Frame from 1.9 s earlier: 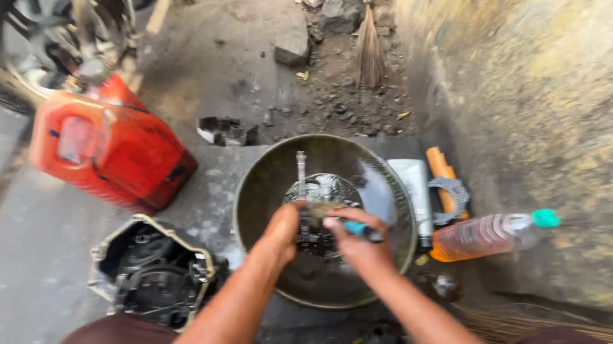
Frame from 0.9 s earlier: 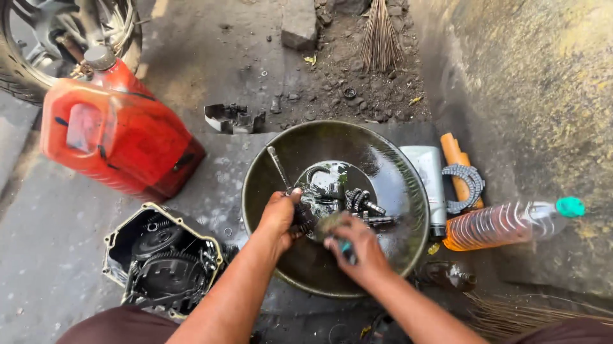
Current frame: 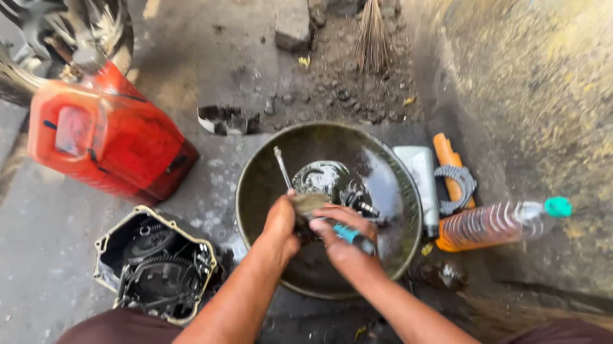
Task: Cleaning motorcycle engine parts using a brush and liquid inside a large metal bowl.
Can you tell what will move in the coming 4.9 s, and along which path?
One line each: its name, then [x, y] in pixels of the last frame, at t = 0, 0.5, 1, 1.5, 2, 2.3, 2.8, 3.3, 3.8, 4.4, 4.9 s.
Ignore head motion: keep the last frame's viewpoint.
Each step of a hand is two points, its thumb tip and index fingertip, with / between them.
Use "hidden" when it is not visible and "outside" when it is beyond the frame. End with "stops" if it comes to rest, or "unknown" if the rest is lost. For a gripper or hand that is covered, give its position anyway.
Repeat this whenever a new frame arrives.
metal gear shaft: [291, 193] [289, 190] [294, 192] [292, 192] [286, 195] [288, 191] [300, 205] [306, 220] [306, 229] [303, 216] [306, 220]
blue-handled brush: [337, 227] [335, 251] [341, 220] [340, 227] [339, 230] [341, 229] [342, 221] [344, 225] [348, 209] [337, 221] [350, 210]
left hand: [291, 193]/[313, 195] [295, 185]/[294, 193] [299, 192]/[311, 194] [299, 189]/[306, 193] [295, 187]/[300, 194] [293, 183]/[300, 187] [302, 202]/[306, 203] [305, 211]/[317, 217] [299, 221]/[308, 226] [312, 213]/[315, 219] [306, 218]/[312, 224]
right hand: [315, 223]/[318, 215] [325, 252]/[326, 241] [321, 220]/[323, 211] [316, 227]/[319, 217] [319, 230]/[322, 221] [330, 231]/[332, 223] [320, 222]/[324, 215] [328, 227]/[330, 220] [328, 205]/[333, 206] [317, 220]/[320, 208] [330, 212]/[327, 202]

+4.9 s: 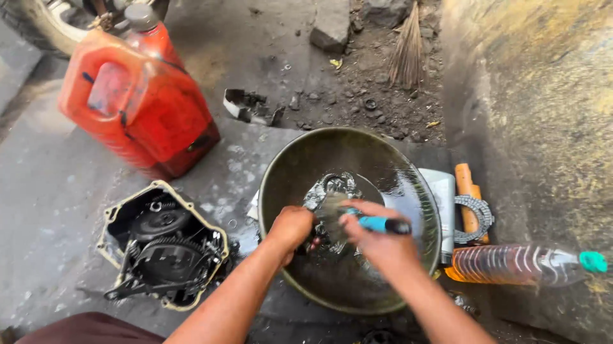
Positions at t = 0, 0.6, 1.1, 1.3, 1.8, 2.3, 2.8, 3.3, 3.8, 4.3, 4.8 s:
metal gear shaft: [314, 222] [324, 226] [320, 217] [321, 215] [334, 229] [325, 224] [313, 230] [318, 236] [318, 226] [319, 199] [327, 196]
blue-handled brush: [364, 220] [365, 218] [353, 240] [360, 231] [381, 214] [376, 212] [358, 214] [377, 213] [389, 232] [371, 220] [359, 232]
left hand: [314, 220]/[319, 226] [324, 228]/[323, 239] [314, 229]/[313, 230] [315, 221]/[315, 232] [332, 238]/[329, 246] [324, 236]/[322, 241] [306, 207]/[320, 227] [317, 220]/[322, 237] [310, 220]/[317, 226] [317, 198]/[328, 209] [320, 196]/[337, 207]
right hand: [344, 218]/[340, 208] [349, 219]/[345, 200] [352, 238]/[353, 221] [344, 242]/[344, 233] [351, 215]/[348, 204] [359, 212]/[356, 201] [330, 217]/[330, 205] [340, 211]/[337, 205] [355, 224]/[361, 213] [337, 227]/[340, 218] [329, 223]/[332, 217]

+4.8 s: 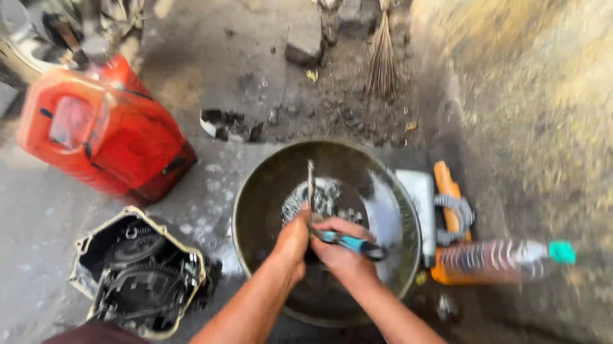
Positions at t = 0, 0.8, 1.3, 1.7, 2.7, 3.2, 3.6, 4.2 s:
metal gear shaft: [310, 205] [311, 208] [305, 210] [301, 222] [300, 211] [295, 223] [307, 210] [303, 204]
blue-handled brush: [343, 240] [349, 239] [337, 238] [343, 238] [334, 220] [339, 238] [329, 230] [339, 230]
left hand: [303, 206]/[321, 216] [309, 209]/[319, 216] [299, 211]/[311, 217] [297, 216]/[309, 221] [300, 214]/[311, 217] [302, 211]/[303, 216] [306, 218]/[312, 219] [300, 210]/[306, 207]
right hand: [313, 233]/[316, 226] [313, 230]/[317, 224] [311, 238]/[316, 234] [314, 241]/[320, 235] [307, 231]/[321, 222] [328, 260]/[333, 256] [309, 245]/[326, 241] [318, 237]/[327, 227]

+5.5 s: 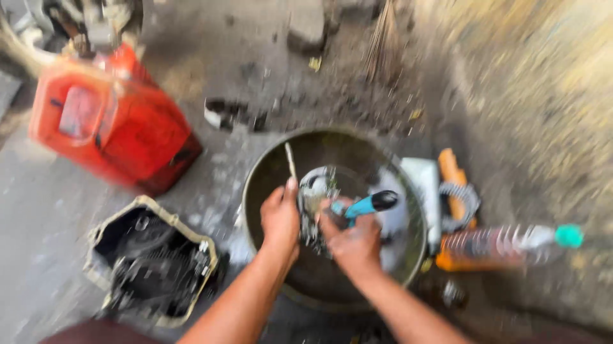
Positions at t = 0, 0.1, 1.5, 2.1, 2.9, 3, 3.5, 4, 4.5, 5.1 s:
metal gear shaft: [296, 189] [296, 191] [315, 206] [299, 197] [319, 230] [314, 226] [309, 224] [328, 226] [318, 223] [309, 216]
blue-handled brush: [352, 208] [350, 205] [352, 205] [328, 243] [366, 205] [349, 214] [358, 214] [374, 195] [367, 193] [344, 207]
left hand: [291, 183]/[296, 203] [289, 183]/[304, 192] [312, 209]/[326, 208] [305, 202]/[306, 205] [313, 219]/[325, 222] [316, 222]/[324, 228] [308, 235]/[306, 224] [319, 233]/[320, 242] [319, 233]/[314, 232] [306, 221]/[308, 212]
right hand: [320, 217]/[324, 208] [321, 215]/[327, 206] [316, 223]/[321, 212] [325, 245]/[326, 224] [331, 212]/[331, 201] [335, 212]/[334, 205] [350, 220]/[354, 223] [343, 204]/[342, 196] [340, 207]/[339, 195] [328, 212]/[327, 200]

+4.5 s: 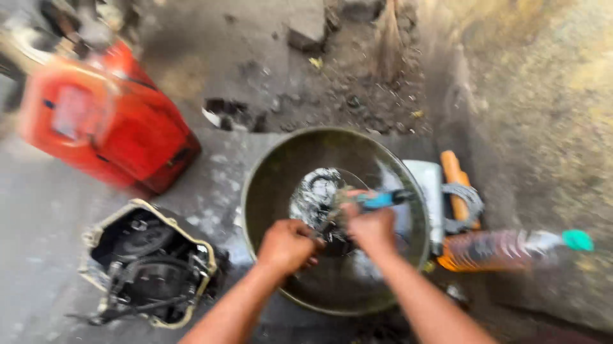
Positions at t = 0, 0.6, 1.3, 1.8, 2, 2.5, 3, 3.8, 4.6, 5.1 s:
metal gear shaft: [319, 232] [310, 225] [300, 226] [320, 237] [326, 246] [301, 224] [310, 249] [309, 247] [307, 202] [311, 205]
blue-handled brush: [370, 202] [346, 216] [347, 227] [369, 201] [379, 209] [340, 242] [370, 207] [369, 202] [380, 211] [376, 214]
left hand: [320, 243]/[315, 241] [307, 230]/[309, 220] [301, 231]/[303, 236] [318, 236]/[308, 228] [325, 245]/[329, 251] [299, 223]/[304, 230] [313, 231]/[322, 241] [316, 237]/[320, 242] [320, 193]/[322, 210] [322, 204]/[322, 222]
right hand: [342, 215]/[340, 204] [329, 221]/[328, 209] [333, 222]/[341, 222] [337, 218]/[338, 214] [334, 217]/[334, 216] [330, 253]/[333, 238] [321, 217]/[326, 215] [345, 215]/[348, 209] [336, 225]/[337, 230] [336, 222]/[343, 231]

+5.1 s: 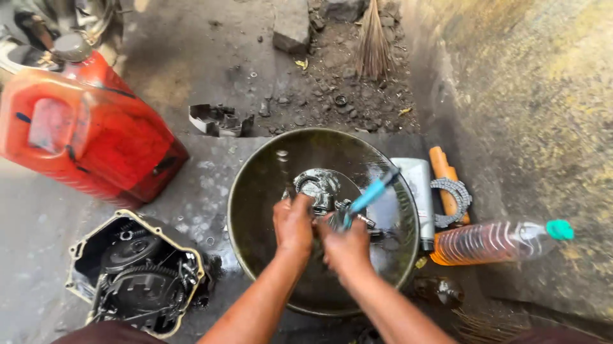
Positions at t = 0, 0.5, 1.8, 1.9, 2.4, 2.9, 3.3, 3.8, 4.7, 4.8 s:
metal gear shaft: [295, 199] [284, 194] [275, 191] [278, 186] [273, 185] [274, 190] [263, 188] [283, 194] [278, 178] [280, 178]
blue-handled brush: [360, 204] [354, 202] [345, 198] [347, 192] [360, 210] [365, 206] [354, 207] [376, 215] [303, 233] [303, 233]
left hand: [305, 197]/[306, 215] [286, 182]/[295, 197] [288, 190]/[287, 198] [290, 185]/[290, 194] [285, 173]/[285, 180] [289, 179]/[284, 185] [275, 172]/[279, 184] [296, 187]/[290, 190] [287, 185]/[285, 179] [287, 178]/[285, 179]
right hand: [320, 214]/[328, 222] [316, 211]/[317, 221] [306, 209]/[310, 209] [316, 209]/[319, 212] [319, 219]/[325, 215] [319, 212]/[328, 209] [311, 213]/[320, 207] [324, 205]/[327, 210] [423, 293]/[438, 265] [421, 301]/[440, 270]

